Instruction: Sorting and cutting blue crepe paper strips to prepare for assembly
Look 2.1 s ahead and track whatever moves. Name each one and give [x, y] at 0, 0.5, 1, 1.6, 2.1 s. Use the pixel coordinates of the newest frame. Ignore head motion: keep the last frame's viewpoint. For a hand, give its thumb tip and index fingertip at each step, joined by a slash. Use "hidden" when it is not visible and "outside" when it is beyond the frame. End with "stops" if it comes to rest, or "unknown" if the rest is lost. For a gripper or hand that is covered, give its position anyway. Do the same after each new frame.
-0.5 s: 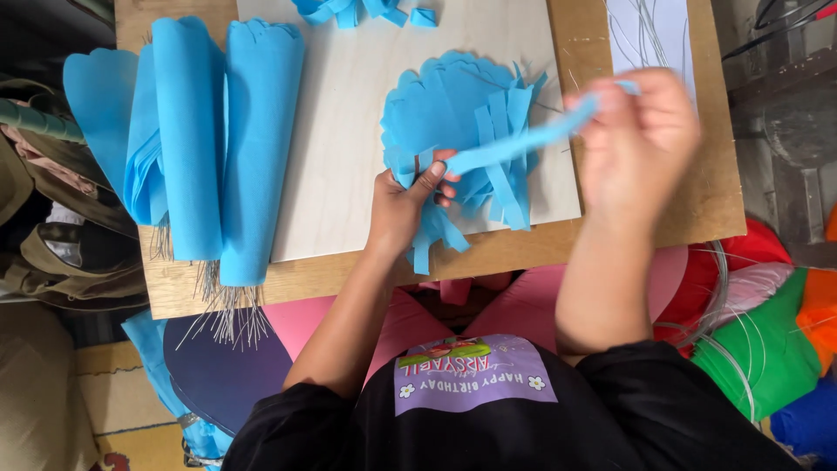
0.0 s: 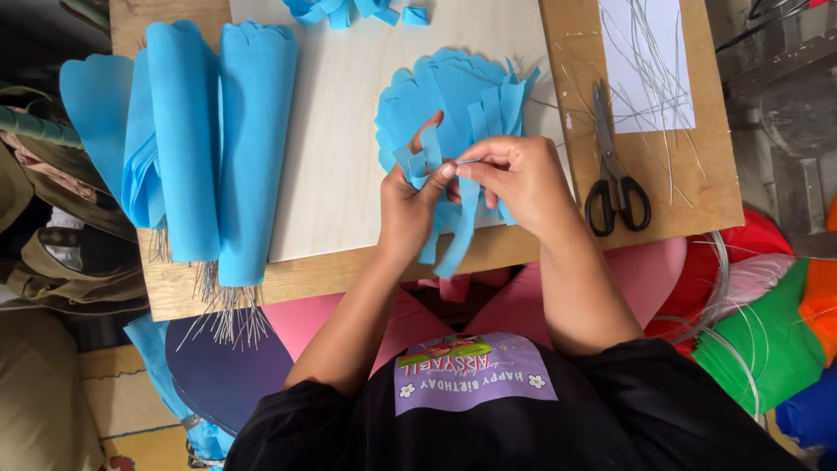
bunch of blue paper strips: [421, 177] [405, 194] [430, 204] [415, 198] [400, 211]
long blue paper strip: [467, 216] [621, 257] [582, 229] [539, 196] [539, 196]
blue paper strip: hidden hidden hidden [517, 159] [497, 251]
left hand: [451, 161]/[441, 120] [417, 157]/[427, 142] [454, 168]/[467, 168] [421, 152]/[436, 138] [417, 164]/[430, 158]
right hand: [462, 170]/[458, 159] [620, 154]/[631, 148] [436, 135]/[442, 125] [528, 108]/[532, 100] [495, 241]/[476, 215]

